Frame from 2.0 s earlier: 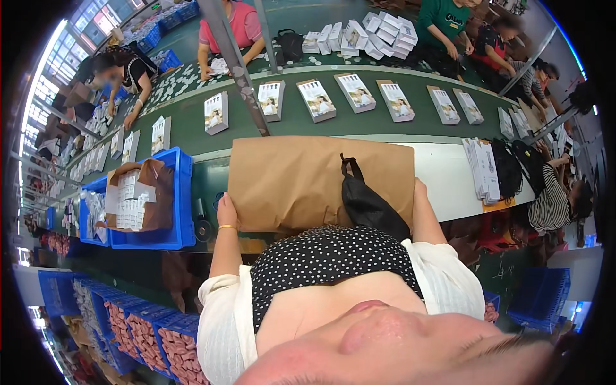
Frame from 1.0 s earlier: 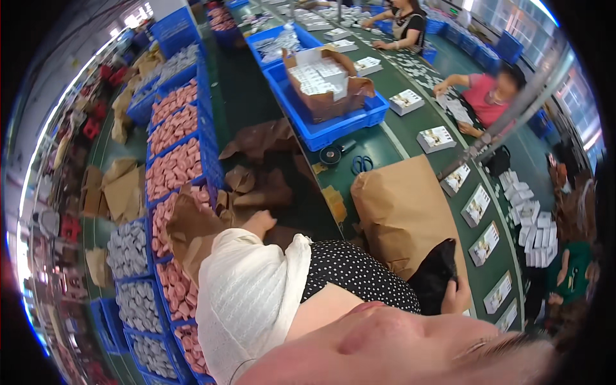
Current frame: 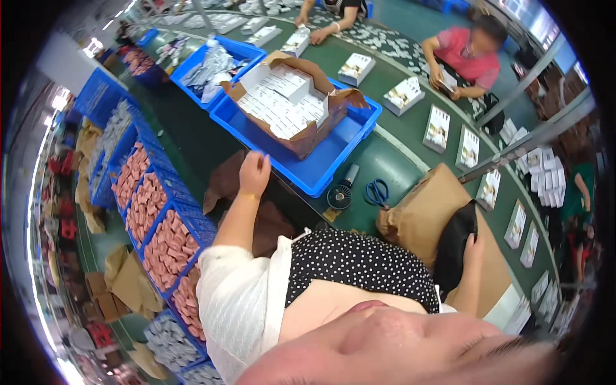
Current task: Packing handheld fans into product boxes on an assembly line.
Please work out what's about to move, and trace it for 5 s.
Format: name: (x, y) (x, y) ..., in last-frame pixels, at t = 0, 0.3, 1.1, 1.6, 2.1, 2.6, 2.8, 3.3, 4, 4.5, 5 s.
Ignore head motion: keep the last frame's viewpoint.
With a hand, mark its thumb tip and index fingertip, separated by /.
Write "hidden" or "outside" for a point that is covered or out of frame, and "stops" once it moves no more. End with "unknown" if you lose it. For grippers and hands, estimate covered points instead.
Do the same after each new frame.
black fabric pouch: (454, 245) (461, 258) (484, 242) stops
stack of white instruction leaflets: hidden (306, 136) (306, 136) (306, 136) (326, 170) (324, 173) (322, 174) (321, 175) (319, 176) (324, 176) (393, 127)
left hand: (267, 158)/(263, 160) (297, 136)/(292, 116) (300, 152)/(317, 138) (308, 181)/(323, 169) (306, 189)/(313, 177) (307, 195)/(320, 189) (306, 194)/(322, 194) (307, 188)/(322, 185) (311, 179)/(327, 170) (311, 182)/(329, 175) (316, 137)/(319, 109)
right hand: (472, 234)/(474, 235) (478, 249)/(483, 251) (394, 197)/(397, 158) (339, 175)/(356, 172) (334, 185)/(342, 187) (331, 198)/(338, 203) (328, 201)/(336, 197) (328, 199)/(338, 194) (324, 199)/(330, 188) (334, 196)/(335, 186) (414, 150)/(409, 146)

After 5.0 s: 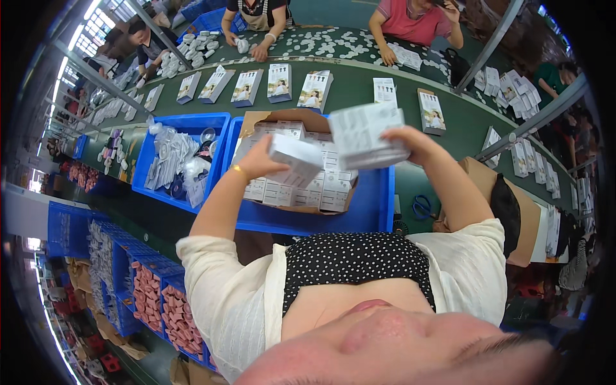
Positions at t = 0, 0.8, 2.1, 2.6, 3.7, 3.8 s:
stack of white instruction leaflets: (369, 136) (417, 71) (417, 64) (402, 56) stops
second stack of white instruction leaflets: (295, 160) (262, 232) (271, 249) (303, 212) (370, 110) (374, 103)
left hand: (287, 168)/(274, 139) (243, 247)/(247, 228) (253, 261)/(258, 246) (282, 221)/(284, 202) (320, 214)/(303, 190) (321, 219)/(304, 194)
right hand: (384, 136)/(376, 133) (423, 66)/(417, 68) (429, 64)/(418, 65) (327, 154)/(306, 150) (379, 104)/(372, 106) (384, 95)/(378, 98)

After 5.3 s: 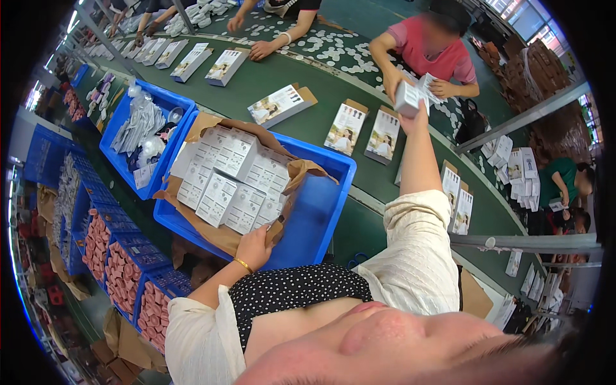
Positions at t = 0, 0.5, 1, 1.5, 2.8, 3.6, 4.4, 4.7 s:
black fabric pouch: hidden hidden (412, 178) (396, 194) (441, 194) (438, 174) (420, 107) (427, 106)
second stack of white instruction leaflets: (412, 98) (412, 69) hidden hidden hidden hidden hidden hidden
left hand: (270, 244)/(265, 227) (262, 202)/(258, 199) (273, 171)/(269, 166) (358, 198)/(352, 183) (361, 156)/(353, 142) (359, 184)/(351, 173) (288, 133)/(286, 122) (310, 129)/(308, 121)
right hand: (419, 98)/(408, 100) (368, 149)/(382, 125) (420, 177)/(441, 169) (371, 181)/(376, 171) (438, 190)/(437, 187) (435, 168)/(435, 167) (420, 112)/(420, 112) (422, 113)/(423, 113)

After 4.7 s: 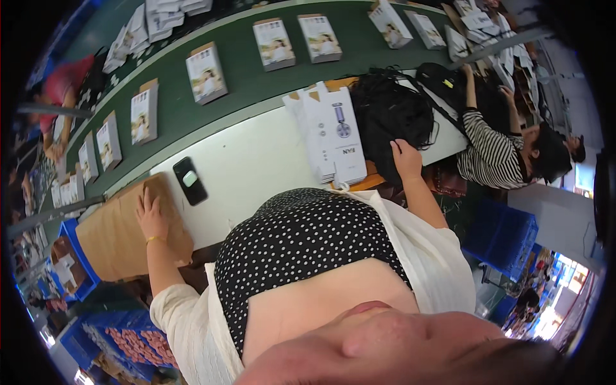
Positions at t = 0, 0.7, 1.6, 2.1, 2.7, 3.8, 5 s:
large brown paper-wrapped package: (133, 231) (133, 231) (87, 300) (78, 311) (71, 300) (74, 312) (74, 312)
black fabric pouch: (387, 149) (434, 159) hidden hidden hidden hidden hidden
left hand: (156, 211)/(155, 198) (173, 238)/(163, 223) (125, 332)/(122, 332) (114, 340)/(117, 342) (88, 321)/(77, 313) (103, 339)/(106, 338) (94, 323)/(83, 317)
right hand: (393, 143)/(397, 141) (446, 143)/(449, 143) (196, 311)/(176, 294) (142, 352)/(122, 337) (92, 331)/(82, 324) (94, 328)/(94, 327) (94, 326)/(90, 324)

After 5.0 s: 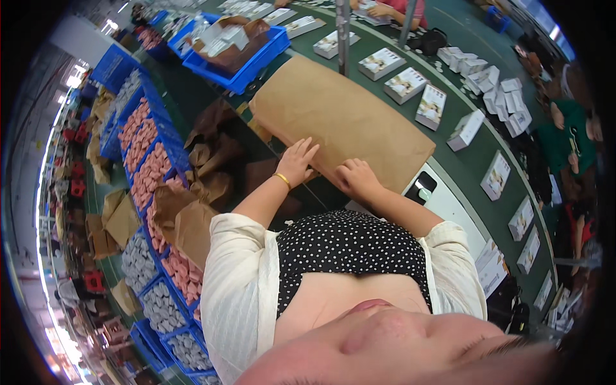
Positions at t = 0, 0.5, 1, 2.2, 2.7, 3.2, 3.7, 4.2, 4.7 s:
large brown paper-wrapped package: (339, 127) (352, 126) (359, 129) (353, 133) (359, 135) (357, 134) (354, 129) (363, 133) (369, 131)
left hand: (311, 168)/(317, 147) (319, 166)/(318, 165) (317, 171)/(324, 171) (329, 178)/(329, 177) (296, 150)/(296, 153) (236, 206)/(225, 205) (327, 170)/(329, 153) (339, 173)/(340, 157) (358, 162)/(364, 147)
right hand: (341, 181)/(341, 173) (334, 182)/(337, 172) (336, 183)/(340, 183) (335, 187)/(339, 188) (340, 183)/(343, 179) (345, 171)/(343, 166) (333, 173)/(338, 166) (351, 177)/(356, 173) (374, 175)/(377, 171)

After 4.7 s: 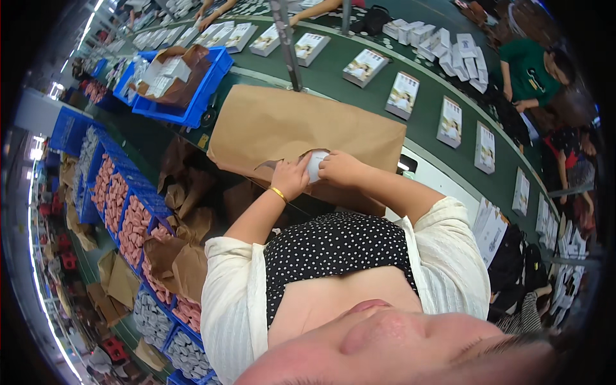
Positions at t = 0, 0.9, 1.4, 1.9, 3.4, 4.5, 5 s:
large brown paper-wrapped package: (308, 140) (364, 156) (330, 149) (341, 136) (372, 159) (359, 151) (359, 151)
left hand: (307, 173)/(309, 156) (357, 154)/(345, 149) (358, 160)/(349, 150) (356, 106)/(354, 101) (366, 248)/(364, 246) (364, 187)/(353, 190) (366, 189)/(360, 191)
right hand: (326, 182)/(328, 177) (385, 191)/(392, 171) (384, 139)/(391, 124) (394, 148)/(401, 148) (403, 239)/(406, 236) (382, 201)/(380, 199) (381, 186)/(377, 198)

